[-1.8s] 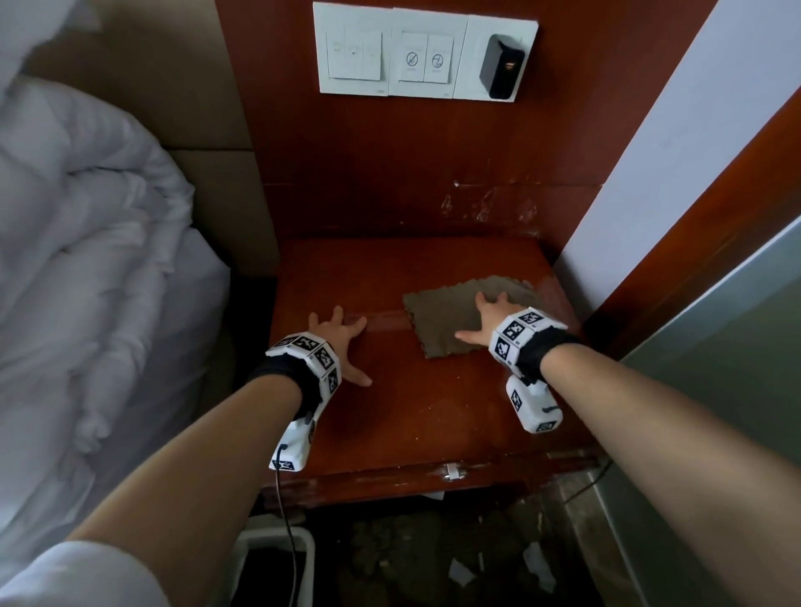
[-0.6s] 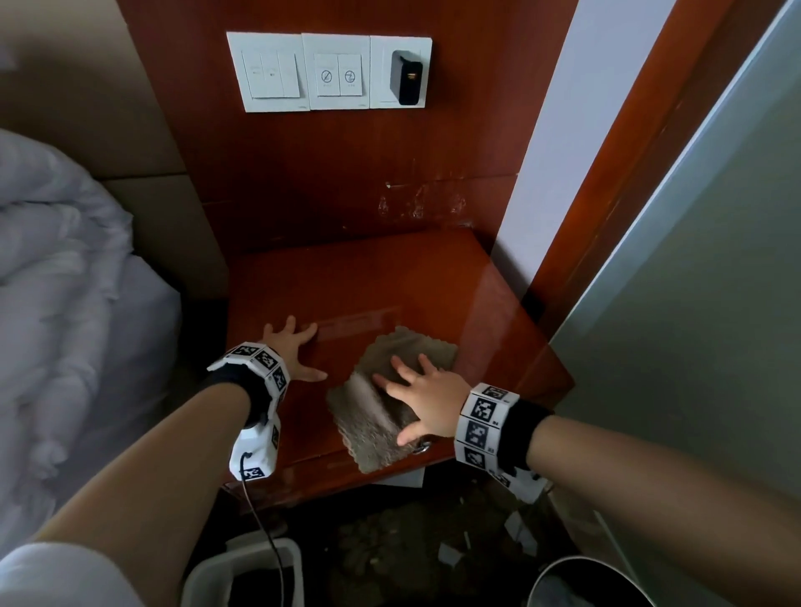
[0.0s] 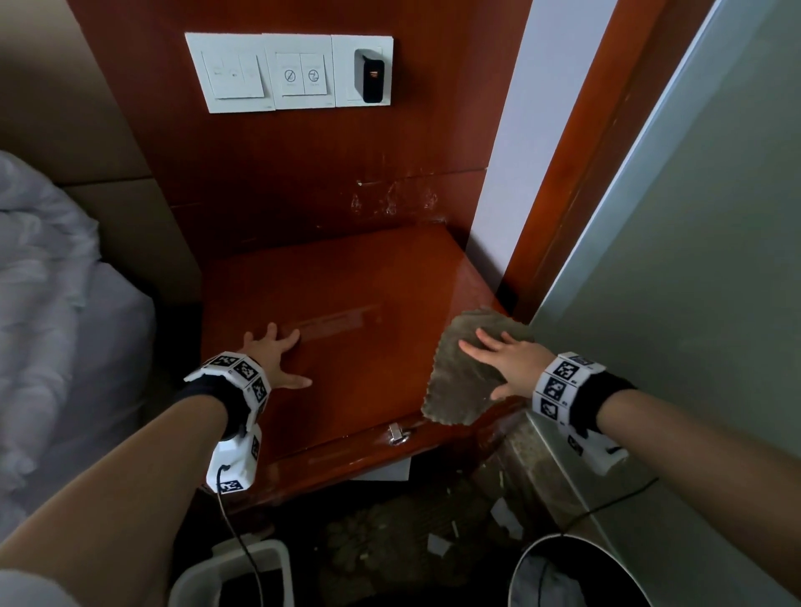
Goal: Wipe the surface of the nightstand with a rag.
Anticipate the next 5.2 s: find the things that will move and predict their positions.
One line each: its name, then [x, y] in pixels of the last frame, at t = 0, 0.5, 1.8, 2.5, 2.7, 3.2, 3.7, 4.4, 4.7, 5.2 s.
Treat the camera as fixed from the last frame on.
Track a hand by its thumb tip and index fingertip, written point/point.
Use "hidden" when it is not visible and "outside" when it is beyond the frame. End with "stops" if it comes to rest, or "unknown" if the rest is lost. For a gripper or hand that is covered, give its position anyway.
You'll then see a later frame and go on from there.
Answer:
gray-brown rag: [471, 367] [489, 356] [423, 258] [438, 276] [453, 292] [479, 343] [474, 374] [305, 415] [244, 427] [240, 448]
left hand: [310, 383]/[295, 328] [314, 384]/[303, 323] [320, 334]/[316, 280] [320, 332]/[310, 279] [317, 354]/[307, 296] [313, 420]/[294, 355] [304, 439]/[278, 398] [219, 467]/[196, 431] [161, 513]/[157, 457] [157, 553]/[147, 488]
right hand: [490, 396]/[457, 341] [478, 369]/[487, 317] [407, 261]/[432, 230] [426, 277]/[449, 246] [439, 291]/[467, 261] [473, 347]/[491, 307] [460, 397]/[459, 351] [289, 451]/[279, 398] [227, 477]/[218, 417] [243, 487]/[210, 459]

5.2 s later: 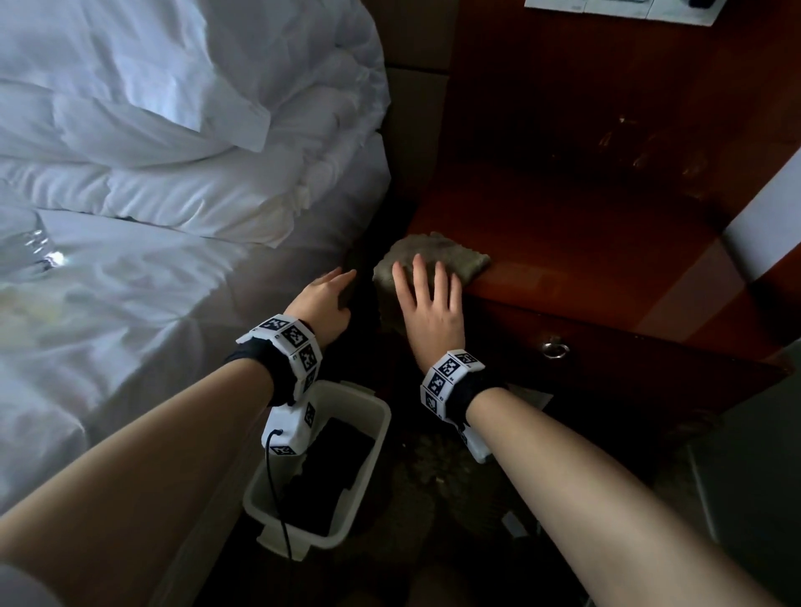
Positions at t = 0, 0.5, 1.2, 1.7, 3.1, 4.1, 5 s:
gray-brown rag: [423, 269] [419, 278] [460, 308] [548, 327] [591, 359] [627, 361] [713, 398]
left hand: [340, 306]/[352, 264] [337, 310]/[346, 266] [390, 302]/[392, 252] [452, 305]/[453, 262] [504, 321]/[512, 286] [495, 323]/[510, 286] [498, 325]/[510, 287]
right hand: [411, 301]/[400, 265] [418, 331]/[388, 295] [499, 350]/[448, 330] [578, 371]/[534, 340] [587, 364]/[614, 311] [613, 341]/[653, 297] [754, 369]/[778, 331]

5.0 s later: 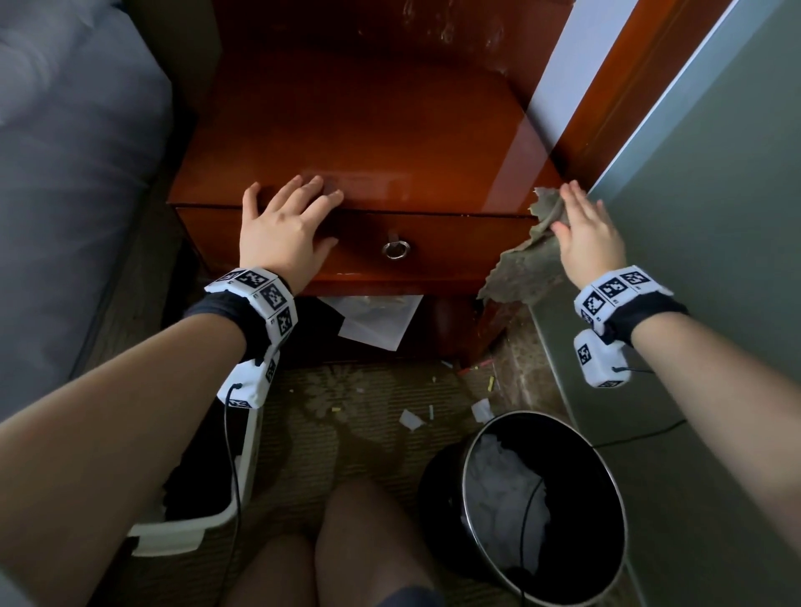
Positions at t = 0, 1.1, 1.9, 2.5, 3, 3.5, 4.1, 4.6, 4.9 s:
gray-brown rag: [532, 257] [467, 284] [337, 294] [423, 300] [483, 297] [484, 298] [514, 248] [450, 225] [448, 215]
right hand: [556, 222]/[569, 184] [464, 306]/[486, 260] [362, 314]/[325, 280] [449, 315]/[419, 283] [496, 319]/[505, 273] [489, 283]/[537, 264] [518, 208]/[534, 180] [427, 179]/[447, 150] [421, 168]/[442, 134]

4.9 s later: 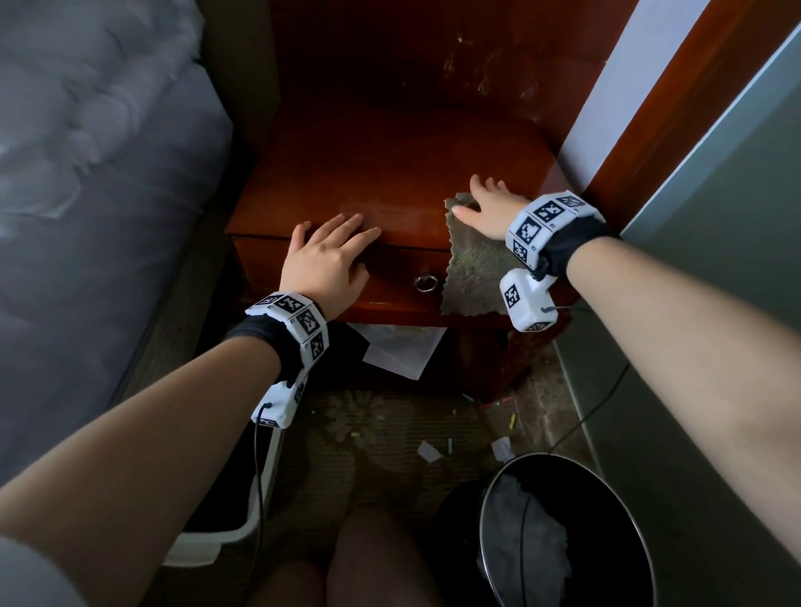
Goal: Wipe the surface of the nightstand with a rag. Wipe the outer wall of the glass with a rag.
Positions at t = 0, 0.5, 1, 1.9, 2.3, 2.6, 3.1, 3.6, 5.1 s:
gray-brown rag: [478, 254] [478, 260] [449, 233] [449, 233] [449, 233] [449, 233] [464, 241] [478, 248] [396, 161]
clear drinking glass: hidden hidden hidden outside outside outside outside [229, 165] [364, 136]
left hand: [361, 264]/[374, 226] [363, 259]/[376, 220] [264, 187]/[272, 150] outside outside outside outside [261, 178]/[217, 174] [390, 156]/[346, 113]
right hand: [454, 209]/[476, 179] [455, 238]/[456, 200] [412, 192]/[424, 159] outside outside [8, 190]/[37, 213] [357, 189]/[380, 167] [443, 269]/[467, 197] [415, 103]/[396, 117]

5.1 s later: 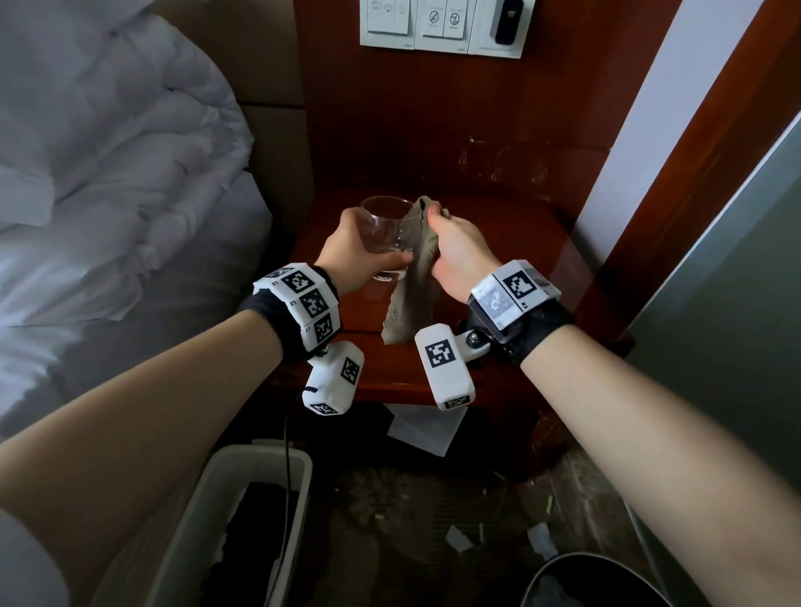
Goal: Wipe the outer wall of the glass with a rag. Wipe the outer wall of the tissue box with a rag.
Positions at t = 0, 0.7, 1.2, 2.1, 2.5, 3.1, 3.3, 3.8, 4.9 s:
gray-brown rag: [413, 269] [408, 264] [408, 257] [422, 265] [414, 256] [448, 248] [478, 242] [428, 286] hidden
clear drinking glass: [386, 237] [385, 238] [380, 234] [398, 239] [377, 231] [363, 241] [356, 254] [350, 258] [354, 264]
left hand: [409, 254]/[370, 217] [395, 251]/[359, 205] [401, 251]/[355, 210] [398, 263]/[378, 215] [397, 255]/[357, 213] [380, 258]/[338, 217] [375, 271]/[333, 232] [367, 282]/[321, 234] outside
right hand: [430, 210]/[414, 220] [421, 202]/[406, 222] [423, 197]/[408, 206] [435, 195]/[420, 210] [421, 194]/[402, 208] [478, 178]/[463, 190] [495, 173]/[475, 200] [391, 306]/[396, 298] outside

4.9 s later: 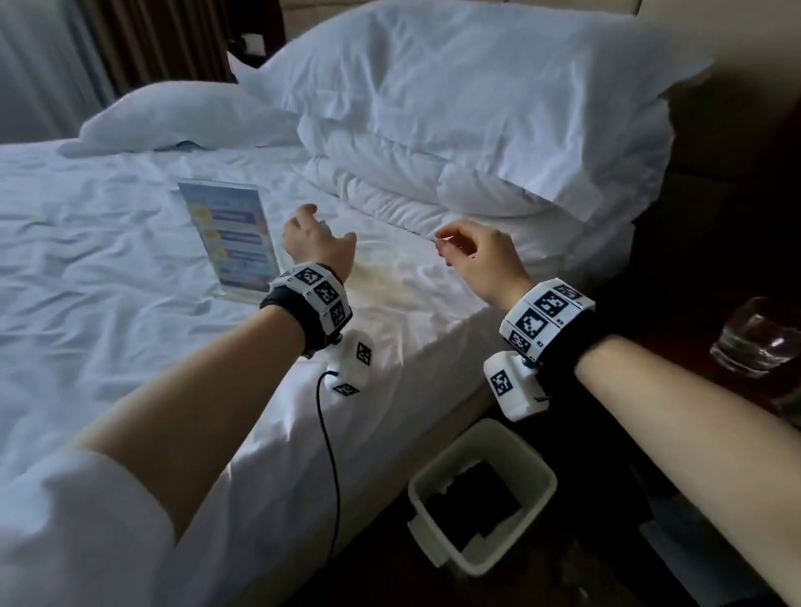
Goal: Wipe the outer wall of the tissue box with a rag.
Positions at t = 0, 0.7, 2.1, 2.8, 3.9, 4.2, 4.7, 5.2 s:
clear tissue box with green packets: hidden [360, 231] [720, 265] outside outside outside outside outside
left hand: [350, 229]/[316, 207] [370, 240]/[340, 231] [731, 268]/[684, 243] outside outside outside outside outside
right hand: [437, 241]/[436, 238] [488, 242]/[485, 244] outside outside outside outside outside outside

